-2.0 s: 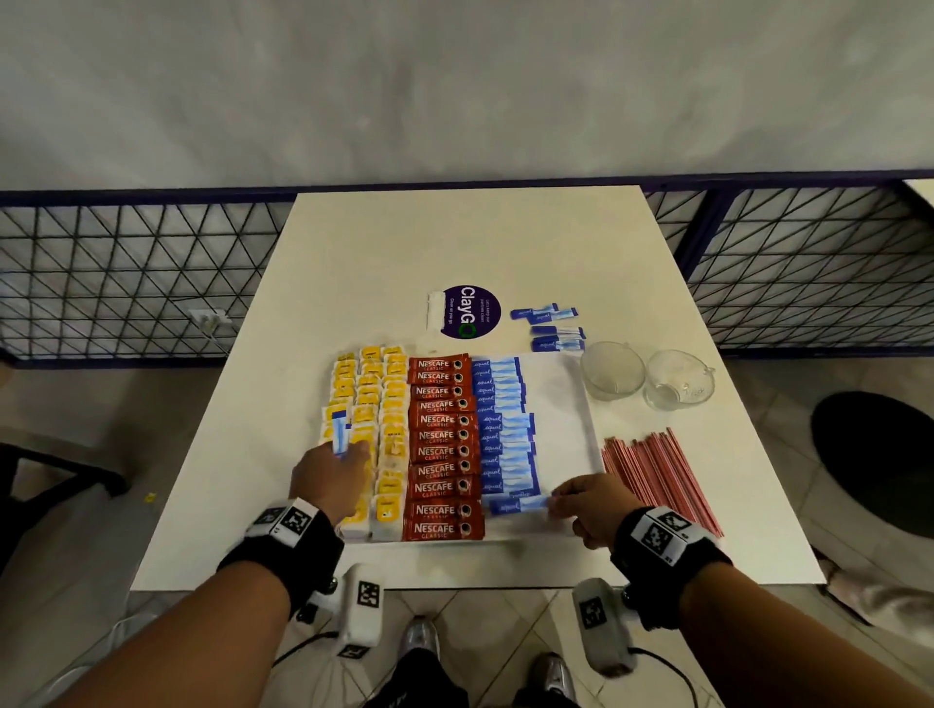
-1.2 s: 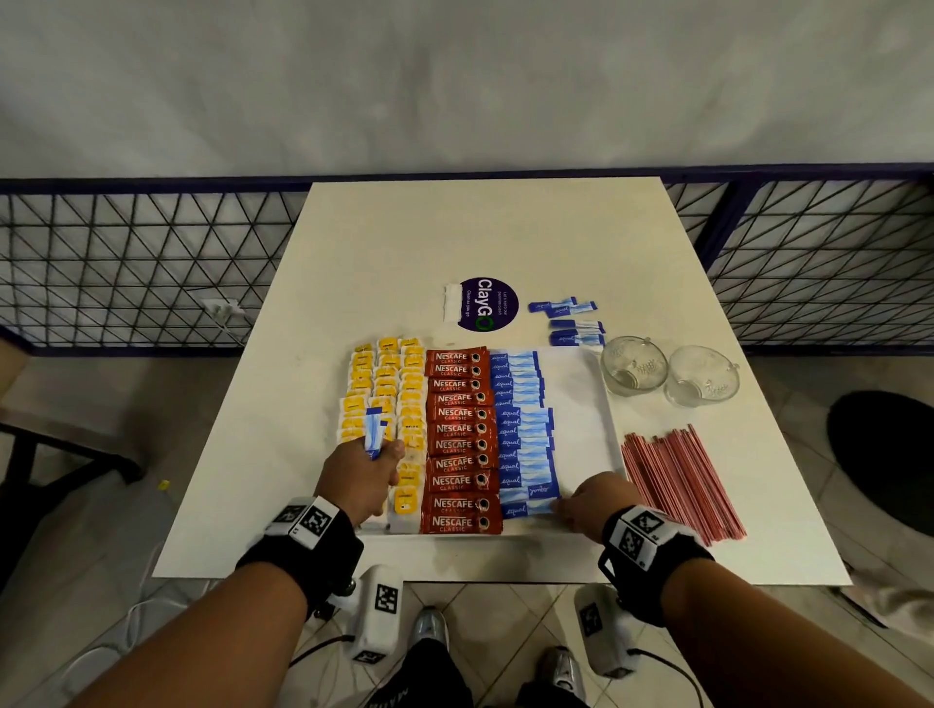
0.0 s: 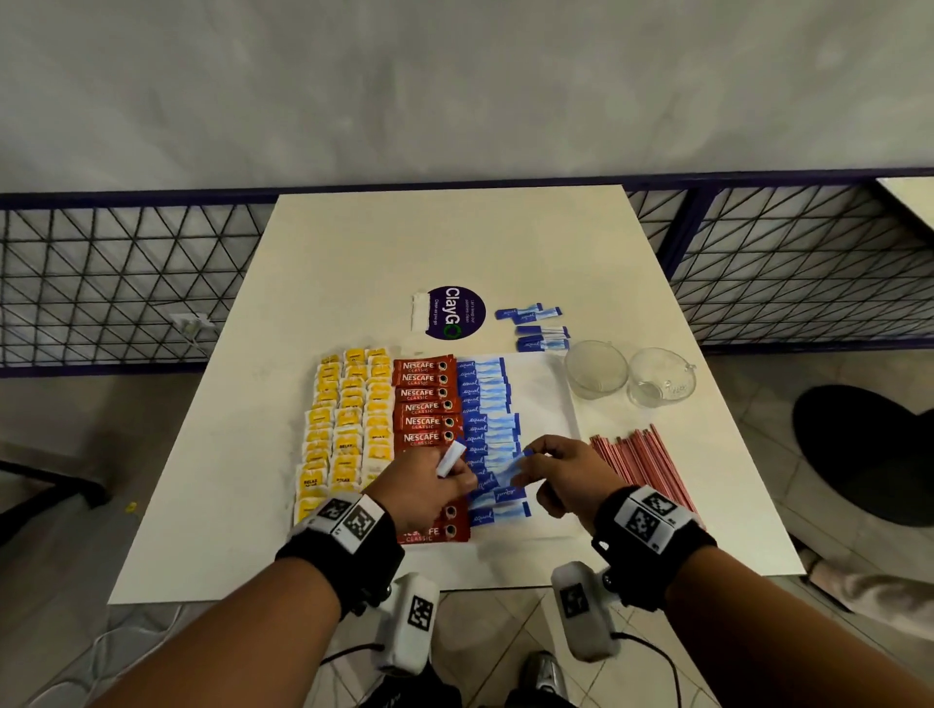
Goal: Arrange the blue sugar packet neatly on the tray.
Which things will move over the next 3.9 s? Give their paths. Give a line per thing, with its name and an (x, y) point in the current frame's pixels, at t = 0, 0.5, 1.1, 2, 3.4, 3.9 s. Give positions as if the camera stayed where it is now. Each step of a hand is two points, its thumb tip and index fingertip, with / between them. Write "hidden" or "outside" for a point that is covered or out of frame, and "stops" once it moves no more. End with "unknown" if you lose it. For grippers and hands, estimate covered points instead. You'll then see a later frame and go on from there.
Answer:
blue sugar packet: (501, 473) (510, 524) (505, 528) (486, 523) hidden hidden
blue sugar packet: (450, 460) (437, 470) (414, 473) (426, 430) (492, 366) (488, 362)
left hand: (474, 471)/(468, 485) (451, 480)/(442, 498) (433, 479)/(414, 495) (427, 444)/(422, 452) (339, 372)/(315, 374) (338, 379)/(316, 374)
right hand: (523, 462)/(525, 467) (542, 522)/(545, 522) (522, 496)/(540, 496) (443, 415)/(440, 425) (510, 361)/(507, 374) (503, 354)/(509, 364)

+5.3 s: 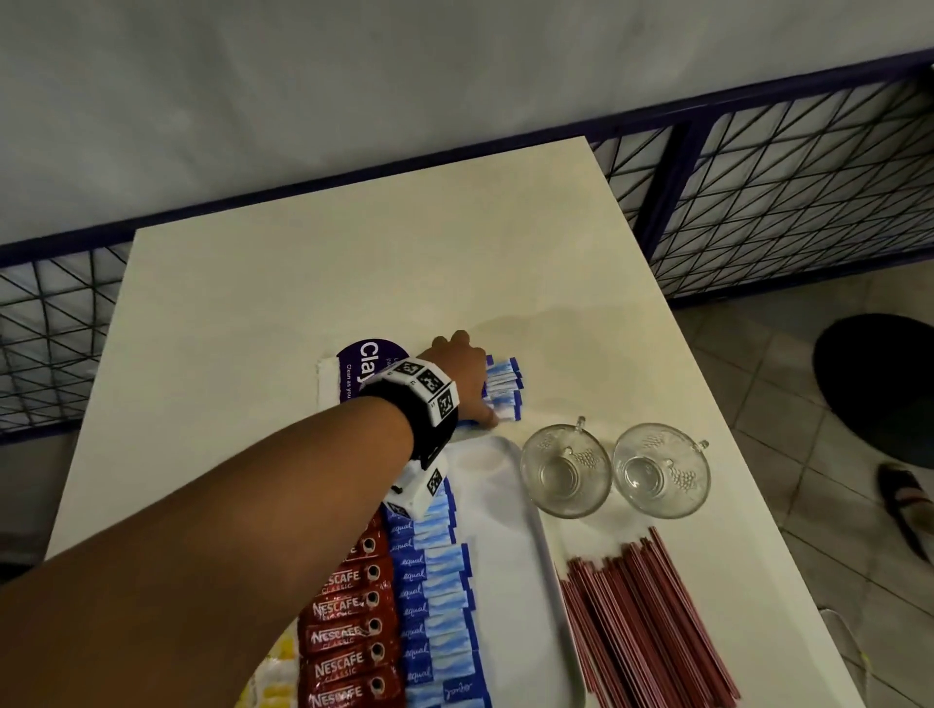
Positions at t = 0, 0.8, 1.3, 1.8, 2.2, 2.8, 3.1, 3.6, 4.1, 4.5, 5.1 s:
bunch of blue sugar packets: hidden hidden (377, 463) (301, 524) (277, 491) (259, 522) (259, 525) (264, 529) (279, 534) (312, 524) (303, 534)
blue sugar packet: hidden hidden hidden (288, 458) (378, 451) (414, 461) (416, 463) (413, 463) (385, 479) hidden hidden
blue sugar packet: hidden hidden hidden hidden (238, 466) (232, 494) (232, 497) (238, 501) (255, 511) (295, 508) (378, 454)

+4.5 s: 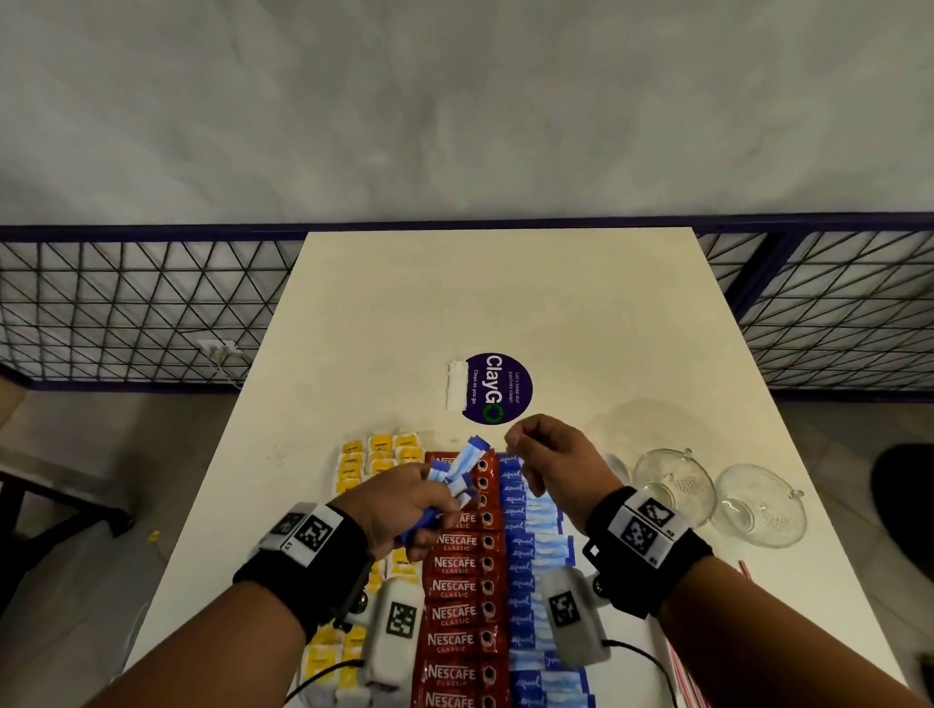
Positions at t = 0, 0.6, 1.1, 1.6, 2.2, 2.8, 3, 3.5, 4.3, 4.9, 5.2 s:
bunch of blue sugar packets: (445, 488) (435, 496) (422, 497) (416, 501) (443, 506) (447, 455) (461, 452) (390, 461) (395, 466) (442, 460) (436, 443)
blue sugar packet: (466, 458) (523, 436) (530, 477) (527, 474) hidden hidden hidden hidden hidden hidden hidden
blue sugar packet: hidden (459, 474) (443, 477) (437, 479) (464, 491) (508, 460) (521, 462) (529, 484) (529, 483) hidden hidden
left hand: (454, 505)/(462, 507) (444, 508)/(447, 514) (428, 510)/(429, 513) (424, 514)/(425, 517) (455, 518)/(461, 518) (477, 457)/(472, 478) (488, 454)/(481, 471) (412, 458)/(398, 479) (421, 466)/(413, 483) (477, 471)/(476, 478) (467, 450)/(466, 465)
right hand: (508, 437)/(509, 446) (554, 430)/(549, 437) (547, 471)/(546, 485) (545, 462)/(560, 490) (471, 460)/(479, 462) (530, 444)/(529, 457) (544, 455)/(544, 464) (550, 474)/(553, 487) (550, 469)/(569, 492) (484, 442)/(489, 457) (493, 437)/(496, 452)

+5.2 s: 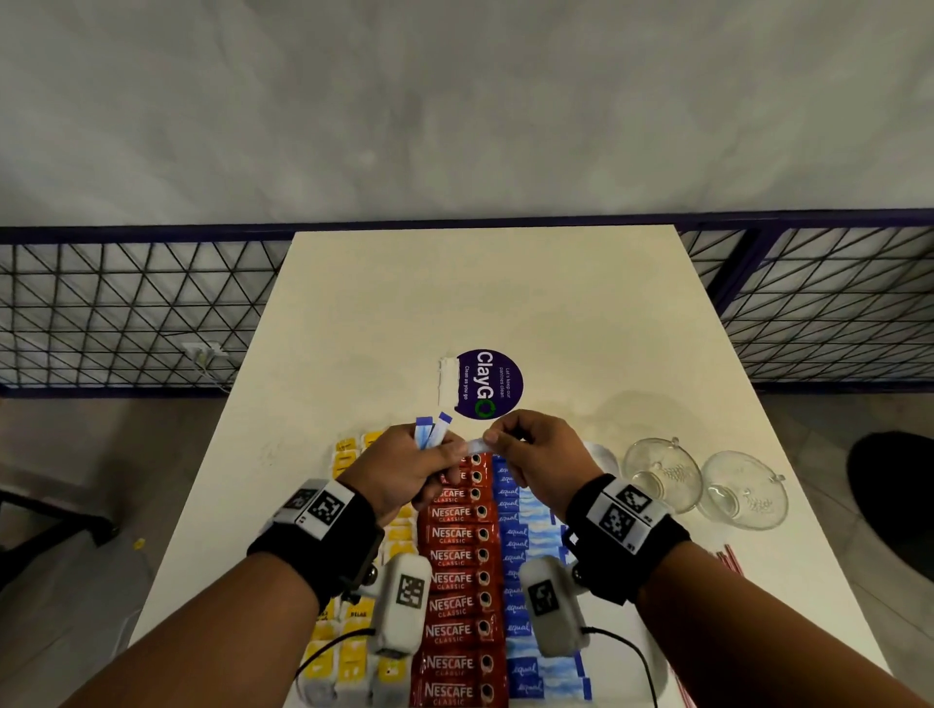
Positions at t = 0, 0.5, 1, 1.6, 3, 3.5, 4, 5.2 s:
bunch of blue sugar packets: (430, 436) (427, 429) (399, 444) (425, 418) (376, 449) (383, 454) (442, 462) hidden
blue sugar packet: (471, 448) (483, 434) (519, 448) (493, 429) (527, 493) (525, 492) hidden hidden
blue sugar packet: hidden hidden hidden hidden hidden hidden (469, 466) (536, 491)
left hand: (462, 443)/(461, 457) (457, 429)/(457, 453) (420, 439)/(421, 467) (457, 410)/(462, 425) (400, 443)/(406, 461) (407, 448)/(414, 467) (478, 479)/(480, 487) (409, 452)/(404, 454)
right hand: (487, 429)/(490, 444) (505, 420)/(502, 433) (552, 441)/(545, 444) (527, 437)/(515, 424) (551, 486)/(558, 499) (546, 483)/(564, 497) (487, 442)/(489, 456) (567, 487)/(566, 493)

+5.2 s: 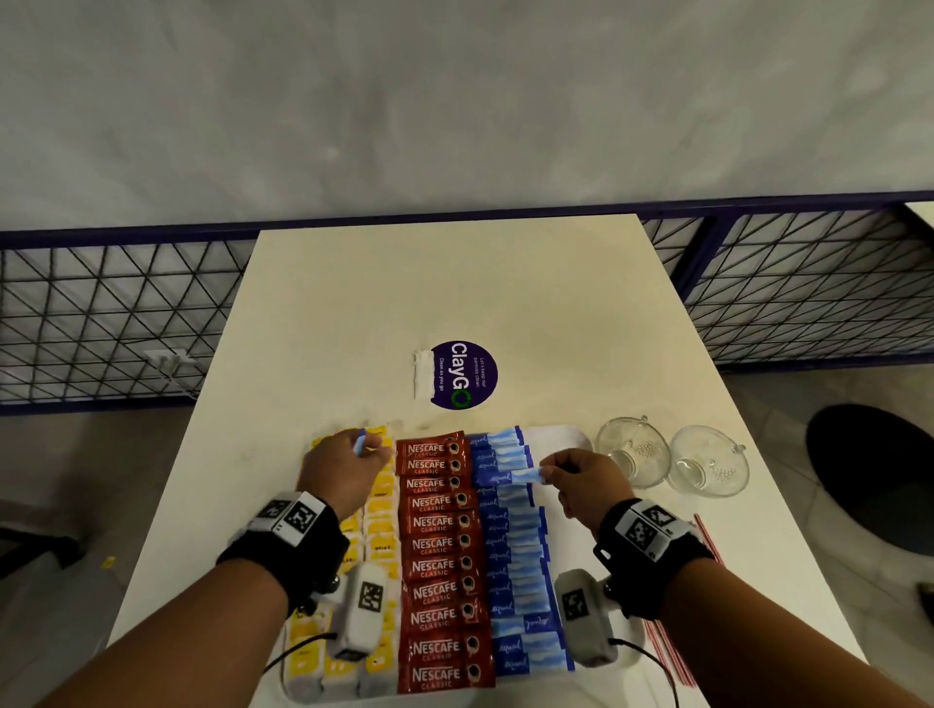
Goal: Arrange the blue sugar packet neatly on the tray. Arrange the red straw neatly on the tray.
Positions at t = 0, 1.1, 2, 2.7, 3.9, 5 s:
blue sugar packet: (359, 444) hidden (455, 436) (519, 499) (509, 505) hidden
bundle of red straws: (670, 642) (670, 642) (670, 642) (670, 642) (670, 642) (709, 608)
left hand: (387, 445)/(381, 447) (337, 481)/(301, 480) (426, 447)/(437, 441) (336, 478)/(285, 487) (344, 491)/(296, 495) (701, 604)/(685, 635)
right hand: (543, 470)/(542, 475) (530, 481)/(538, 490) (481, 415)/(478, 432) (552, 491)/(549, 500) (531, 489)/(549, 507) (737, 571)/(739, 559)

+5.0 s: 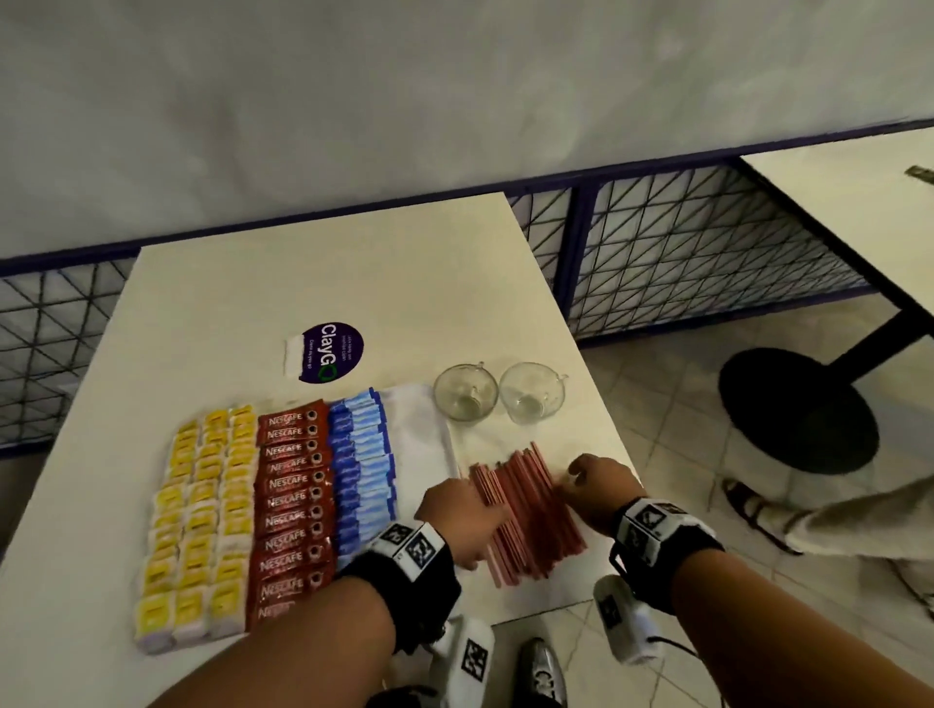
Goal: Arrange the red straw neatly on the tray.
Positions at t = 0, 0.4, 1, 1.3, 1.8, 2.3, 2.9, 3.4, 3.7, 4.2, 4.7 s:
bundle of red straws: (527, 512) (542, 504) (543, 500) (547, 496) (541, 497) (530, 436) (409, 350) (378, 378) (372, 389) (331, 341) (378, 369)
left hand: (508, 506)/(491, 533) (533, 519)/(520, 532) (542, 500)/(499, 492) (524, 498)/(509, 496) (511, 490)/(504, 498) (522, 454)/(515, 448) (450, 321)/(445, 346) (420, 401)/(408, 409) (412, 397)/(413, 400) (385, 324)/(381, 340) (416, 390)/(416, 371)
right hand: (561, 481)/(572, 474) (553, 480)/(567, 479) (548, 491)/(560, 491) (547, 492)/(558, 498) (545, 491)/(558, 492) (524, 362)/(494, 390) (447, 353)/(389, 387) (387, 317)/(363, 326) (343, 336)/(335, 357) (396, 323)/(333, 355) (365, 347)/(342, 360)

